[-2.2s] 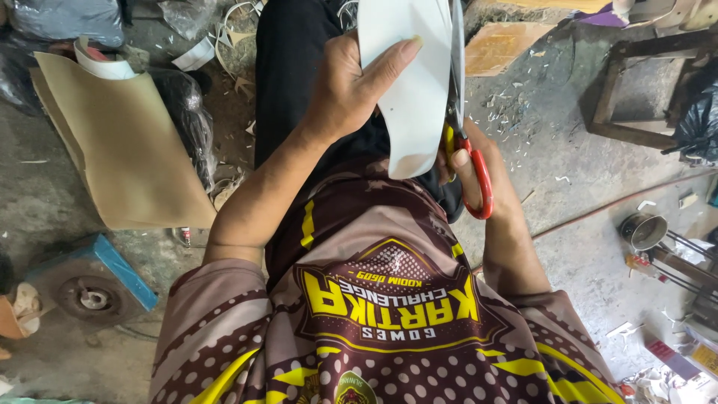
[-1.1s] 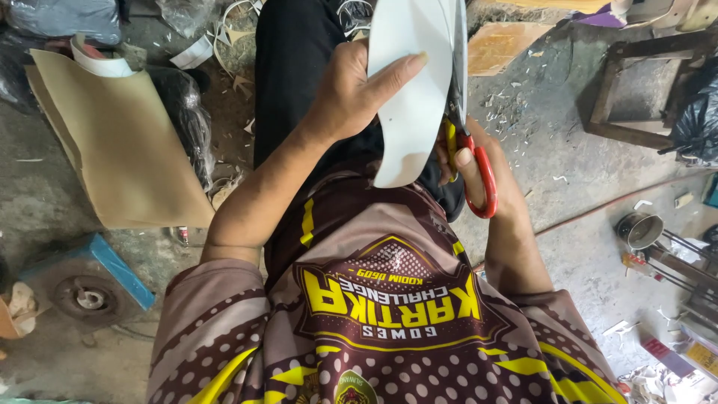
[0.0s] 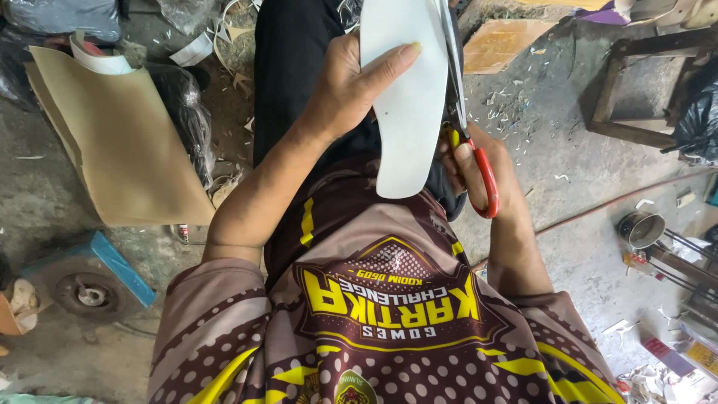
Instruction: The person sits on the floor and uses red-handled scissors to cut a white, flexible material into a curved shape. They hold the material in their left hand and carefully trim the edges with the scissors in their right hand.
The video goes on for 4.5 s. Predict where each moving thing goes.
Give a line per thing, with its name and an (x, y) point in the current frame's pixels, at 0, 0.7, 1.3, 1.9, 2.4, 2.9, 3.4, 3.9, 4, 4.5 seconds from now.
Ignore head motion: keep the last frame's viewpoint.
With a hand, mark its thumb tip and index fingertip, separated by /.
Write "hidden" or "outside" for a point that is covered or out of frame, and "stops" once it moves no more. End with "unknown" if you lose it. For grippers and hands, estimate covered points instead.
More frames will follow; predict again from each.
white rounded insole piece: (407, 90) (402, 95) (400, 102) (395, 110) (380, 116) (365, 124) (348, 125) (371, 85) (371, 92) (366, 109)
left hand: (413, 55)/(412, 69) (415, 70)/(415, 81) (416, 88)/(404, 104) (415, 101)/(385, 109) (400, 112)/(371, 119) (388, 118)/(375, 123) (374, 122)/(337, 115) (398, 49)/(382, 53) (400, 53)/(387, 54) (407, 76)/(367, 85)
right hand: (460, 146)/(444, 156) (461, 145)/(442, 155) (462, 147)/(441, 151) (466, 154)/(440, 150) (463, 158)/(444, 158) (462, 158)/(450, 163) (461, 161)/(454, 168) (458, 149)/(442, 156) (459, 150)/(441, 156) (456, 164)/(435, 151)

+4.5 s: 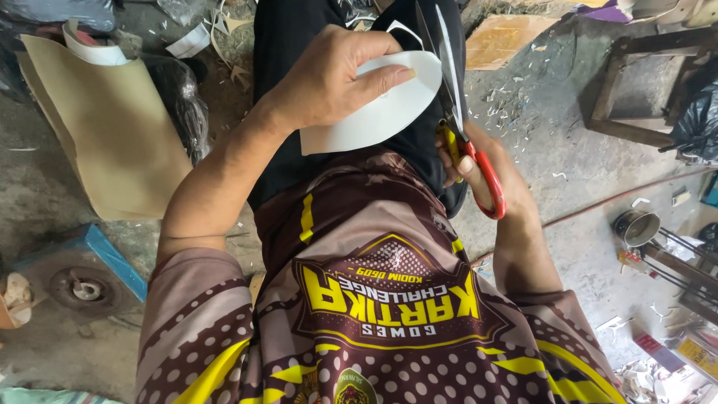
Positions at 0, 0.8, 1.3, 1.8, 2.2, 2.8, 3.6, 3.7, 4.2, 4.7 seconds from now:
red and yellow handled scissors: (457, 123) (454, 129) (454, 137) (476, 113) (484, 57) (519, 62) (509, 80) (515, 78) (508, 69) (495, 71)
white rounded insole piece: (370, 104) (354, 107) (345, 110) (356, 102) (398, 88) outside hidden hidden hidden hidden
thin white offcut strip: (398, 26) (398, 26) (398, 26) (398, 26) (398, 26) (398, 26) (398, 26) (398, 26) outside (362, 4)
left hand: (412, 72)/(372, 80) (400, 76)/(374, 77) (392, 85)/(358, 85) (395, 72)/(373, 78) (412, 68)/(389, 74) (363, 5)/outside outside outside (363, 7)/(371, 14) unknown
right hand: (460, 162)/(439, 148) (457, 164)/(455, 164) (456, 165)/(458, 166) (470, 145)/(448, 134) (430, 76)/(443, 76) (484, 70)/(472, 81) (488, 89)/(473, 106) (490, 87)/(476, 104) (481, 79)/(466, 102) (468, 82)/(454, 106)

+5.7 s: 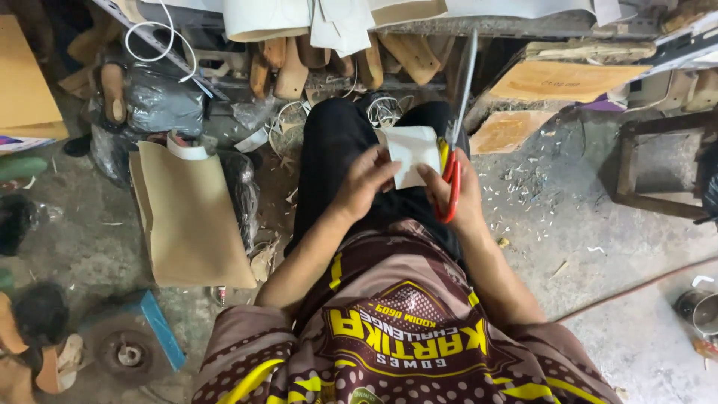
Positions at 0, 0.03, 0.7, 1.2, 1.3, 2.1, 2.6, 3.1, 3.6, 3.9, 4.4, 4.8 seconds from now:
red and yellow handled scissors: (453, 144) (454, 144) (439, 183) (446, 170) (447, 171) (448, 178) (453, 181) (453, 187) (455, 193) (454, 195) (453, 197) (447, 199)
white sheet with traced outline: (411, 155) (412, 155) (363, 71) (382, 111) (382, 111) (373, 115) (374, 112) (374, 113) (372, 111) (371, 110) (371, 111) (377, 108)
left hand: (403, 163)/(397, 163) (401, 160)/(398, 156) (392, 91)/(382, 77) (431, 123)/(432, 124) (431, 125)/(431, 120) (423, 126)/(427, 127) (426, 134)/(410, 157) (420, 141)/(409, 157) (411, 145)/(408, 140) (409, 152)/(413, 139) (401, 154)/(397, 143) (390, 107)/(386, 86)
right hand: (419, 169)/(432, 164) (418, 168)/(431, 161) (437, 204)/(417, 200) (443, 193)/(418, 183) (443, 193)/(420, 184) (445, 193)/(425, 199) (453, 198)/(428, 197) (453, 204)/(430, 202) (457, 210)/(436, 210) (458, 211)/(436, 212) (456, 216)/(443, 221) (450, 217)/(431, 220)

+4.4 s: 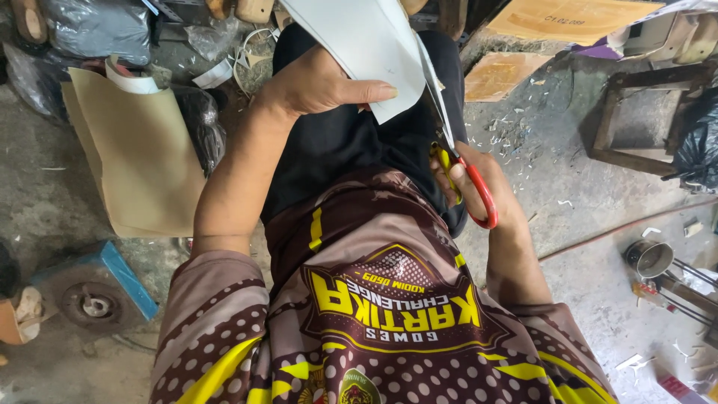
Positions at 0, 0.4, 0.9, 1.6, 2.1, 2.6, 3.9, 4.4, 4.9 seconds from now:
red and yellow handled scissors: (449, 146) (442, 148) (440, 150) (436, 153) (433, 151) (434, 155) (433, 157) (442, 164) (445, 166)
white sheet with traced outline: (357, 34) (366, 28) (361, 29) (362, 34) (374, 42) (372, 56) (381, 77) (382, 84) (384, 84)
left hand: (392, 92)/(388, 79) (383, 27)/outside (381, 32)/(378, 8) (382, 40)/(378, 6) (394, 58)/(395, 18) (367, 7)/(359, 5) (383, 59)/(385, 49) (389, 67)/(383, 80) (389, 66)/(385, 69)
right hand: (452, 168)/(434, 173) (445, 169)/(421, 172) (444, 173)/(426, 177) (435, 172)/(422, 177) (433, 171)/(421, 177) (435, 179)/(422, 182) (429, 168)/(424, 190) (430, 167)/(424, 199) (426, 167)/(429, 185)

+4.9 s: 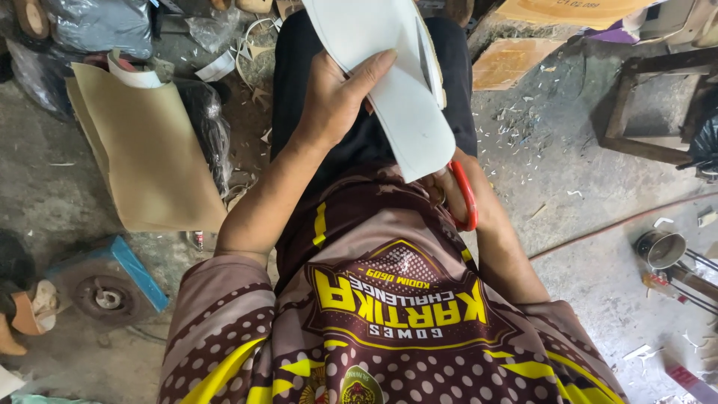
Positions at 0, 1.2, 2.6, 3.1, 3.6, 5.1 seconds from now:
red and yellow handled scissors: (451, 159) (460, 185) (450, 142) (447, 136) stops
white sheet with traced outline: (387, 76) (388, 80) (397, 92) (394, 94) (392, 92) (389, 108)
left hand: (392, 58)/(389, 60) (397, 72)/(399, 59) (401, 47)/(401, 26) (401, 52)/(404, 46) (405, 56)/(408, 54) (416, 96)/(422, 76)
right hand: (431, 161)/(434, 179) (427, 150)/(432, 168) (434, 165)/(444, 168) (444, 155)/(453, 170) (446, 153)/(430, 160) (450, 155)/(428, 156)

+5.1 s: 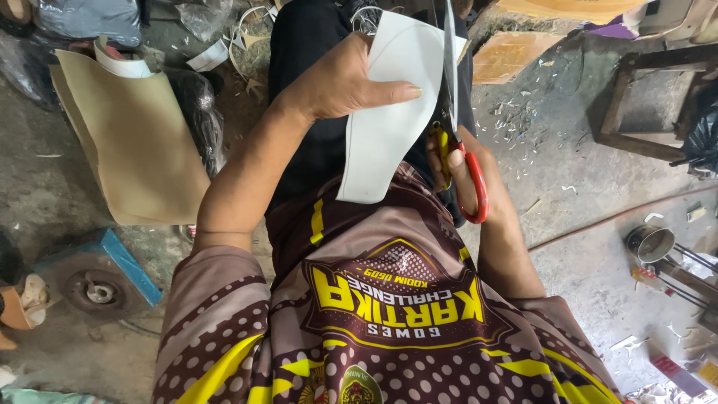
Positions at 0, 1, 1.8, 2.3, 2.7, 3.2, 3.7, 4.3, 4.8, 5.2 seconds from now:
white sheet with traced outline: (390, 103) (369, 112) (363, 111) (355, 108) (343, 113) (344, 112) (349, 110) (348, 110) (348, 109) (344, 98)
left hand: (419, 91)/(425, 70) (397, 106)/(388, 104) (406, 58)/(375, 74) (401, 62)/(352, 68) (396, 73)/(346, 70) (397, 76)/(354, 78) (400, 68)/(366, 78) (398, 71)/(366, 81) (397, 69)/(355, 74) (394, 66)/(375, 73)
right hand: (454, 153)/(429, 152) (451, 160)/(434, 162) (456, 162)/(433, 164) (451, 162)/(439, 170) (452, 166)/(453, 178) (454, 165)/(447, 171) (454, 163)/(450, 172) (453, 163)/(448, 170) stops

